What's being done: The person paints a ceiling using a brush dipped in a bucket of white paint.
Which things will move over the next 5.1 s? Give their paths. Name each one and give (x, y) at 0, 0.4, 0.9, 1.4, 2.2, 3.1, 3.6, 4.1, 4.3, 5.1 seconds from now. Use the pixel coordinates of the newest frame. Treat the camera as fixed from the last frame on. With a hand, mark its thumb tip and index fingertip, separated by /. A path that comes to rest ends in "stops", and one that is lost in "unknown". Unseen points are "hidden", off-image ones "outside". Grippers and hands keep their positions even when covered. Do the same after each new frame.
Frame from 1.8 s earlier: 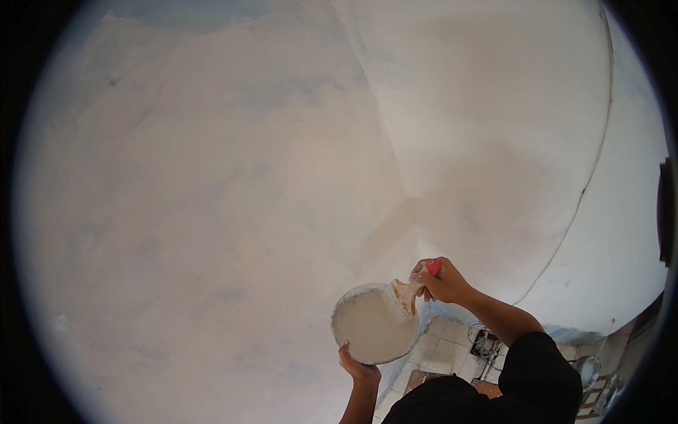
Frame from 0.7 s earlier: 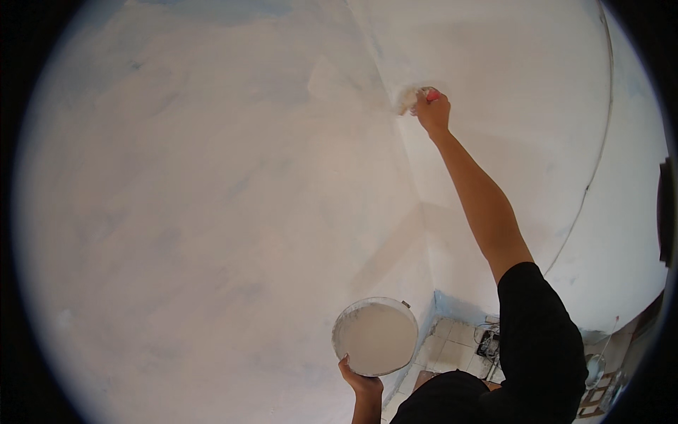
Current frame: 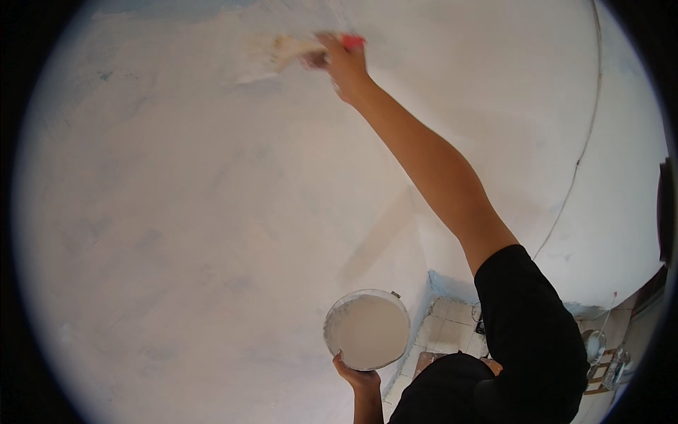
paintbrush with red-tipped handle: (300, 49) (368, 116) (242, 73) (357, 157) (395, 178) (380, 164) (269, 158) (337, 179) (186, 246) (408, 229)
right hand: (319, 34)/(315, 40) (363, 108)/(368, 115) (254, 54)/(251, 60) (355, 150)/(355, 156) (396, 170)/(395, 174) (383, 162)/(383, 159) (288, 146)/(279, 152) (333, 191)/(331, 183) (182, 295)/(163, 265) (416, 218)/(412, 222)

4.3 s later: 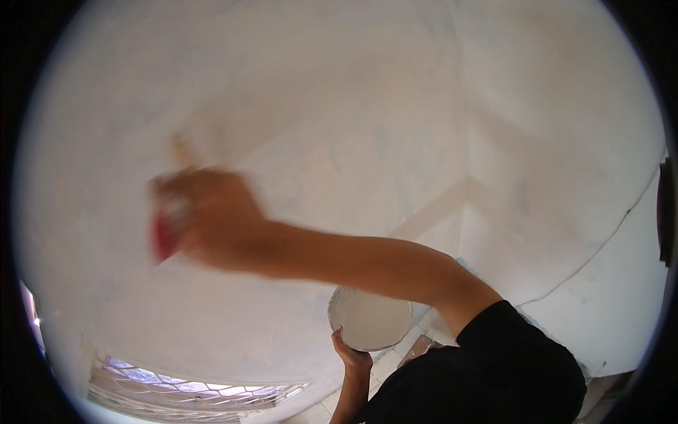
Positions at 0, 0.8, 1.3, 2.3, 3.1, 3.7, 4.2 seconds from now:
small bucket of white paint: (370, 316) (370, 313) (383, 305) (380, 306) (380, 310) stops
paintbrush with red-tipped handle: (185, 180) (446, 215) (403, 304) (454, 177) (449, 40) (464, 82) outside
right hand: (171, 232)/(155, 198) (459, 206)/(452, 209) (402, 301)/(406, 300) (486, 156)/(475, 161) (456, 20)/(461, 25) (475, 72)/(472, 79) outside

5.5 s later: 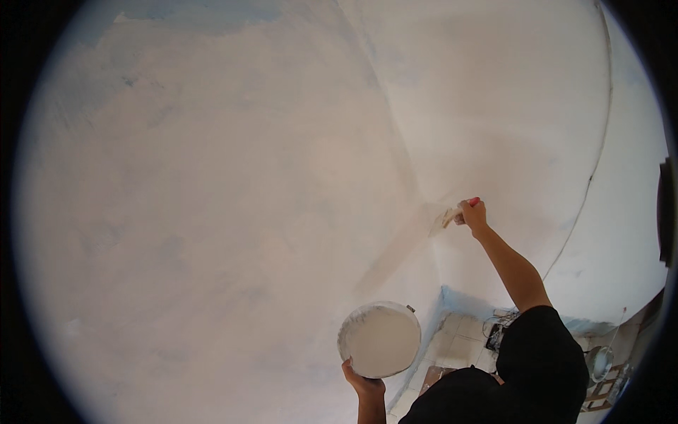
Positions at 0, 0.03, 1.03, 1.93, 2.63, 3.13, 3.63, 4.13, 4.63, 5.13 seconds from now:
small bucket of white paint: (379, 339) (379, 340) (389, 329) stops
paintbrush with red-tipped handle: (453, 213) (454, 217) (431, 297) (403, 62) (395, 87) (399, 98) (367, 26) (429, 160) (328, 18) (450, 216)
left hand: (350, 360)/(359, 345) (350, 359)/(359, 345) (353, 350)/(364, 331) (355, 346)/(366, 331) (354, 349)/(366, 336) stops
right hand: (464, 202)/(464, 207) (465, 204)/(464, 209) (433, 283)/(432, 288) (422, 55)/(421, 61) (392, 77)/(401, 81) (401, 96)/(397, 99) (372, 28)/(378, 35) (430, 141)/(435, 147) (355, 7)/(349, 15) (461, 204)/(459, 210)

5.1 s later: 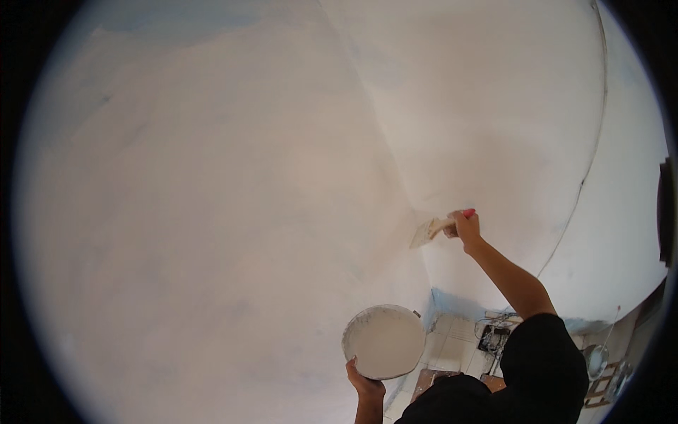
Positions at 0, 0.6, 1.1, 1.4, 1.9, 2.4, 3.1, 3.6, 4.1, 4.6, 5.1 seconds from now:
small bucket of white paint: (383, 341) (391, 337) (390, 332) (393, 328) (397, 333) (393, 336) stops
paintbrush with red-tipped handle: (441, 225) (403, 318) (413, 291) (413, 276) (412, 268) (371, 175) outside hidden (356, 5) outside outside
left hand: (353, 358)/(363, 345) (361, 354)/(368, 345) (365, 356)/(369, 347) (369, 359)/(372, 348) (368, 371)/(373, 354) (364, 366)/(369, 350) stops
right hand: (451, 212)/(450, 219) (402, 312)/(403, 308) (413, 283)/(411, 284) (409, 264)/(410, 268) (408, 252)/(412, 257) (386, 132)/(379, 142) outside unknown

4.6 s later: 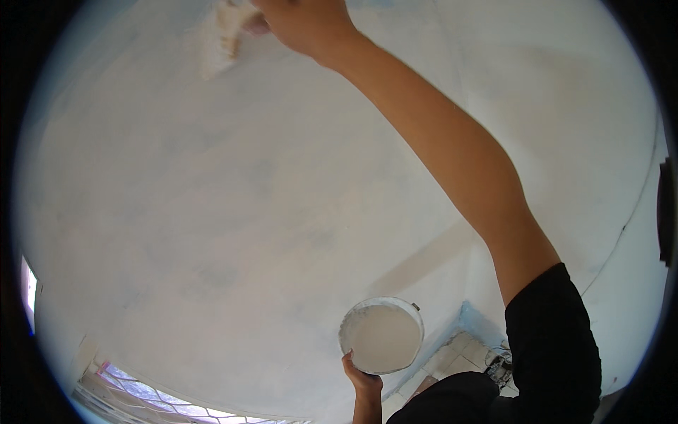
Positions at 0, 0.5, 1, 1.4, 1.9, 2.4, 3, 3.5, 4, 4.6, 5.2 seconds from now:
paintbrush with red-tipped handle: (239, 21) (375, 33) (323, 22) (374, 22) (357, 45) (266, 54) (452, 113) (216, 22) (448, 182) (396, 314) (417, 284)
right hand: outside/(269, 1) (369, 22)/(380, 25) (337, 11)/(338, 17) (364, 15)/(375, 20) (374, 30)/(371, 34) outside/(278, 1) (453, 102)/(451, 104) outside (455, 170)/(456, 173) (398, 307)/(398, 306) (422, 269)/(422, 271)

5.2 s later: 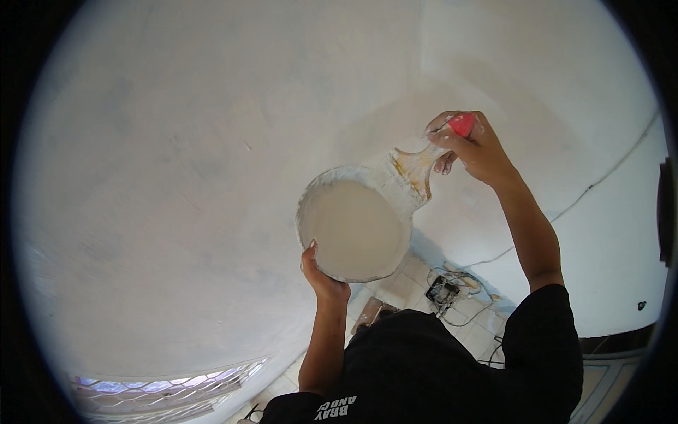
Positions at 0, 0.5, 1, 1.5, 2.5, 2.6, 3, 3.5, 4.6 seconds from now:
small bucket of white paint: (354, 224) (351, 224) (359, 226) (356, 227) (357, 229) (359, 229) (355, 230) (355, 221) (337, 228)
paintbrush with red-tipped handle: (424, 161) outside (422, 16) hidden hidden outside (463, 124) (399, 191) (382, 125)
left hand: (310, 245)/(325, 229) (304, 245)/(321, 224) (307, 244)/(327, 226) (308, 243)/(326, 225) (309, 244)/(327, 226) (310, 243)/(327, 226) (309, 244)/(326, 230) (313, 246)/(325, 232) (300, 257)/(308, 240)
right hand: (434, 140)/(432, 144) outside (443, 11)/(438, 16) unknown

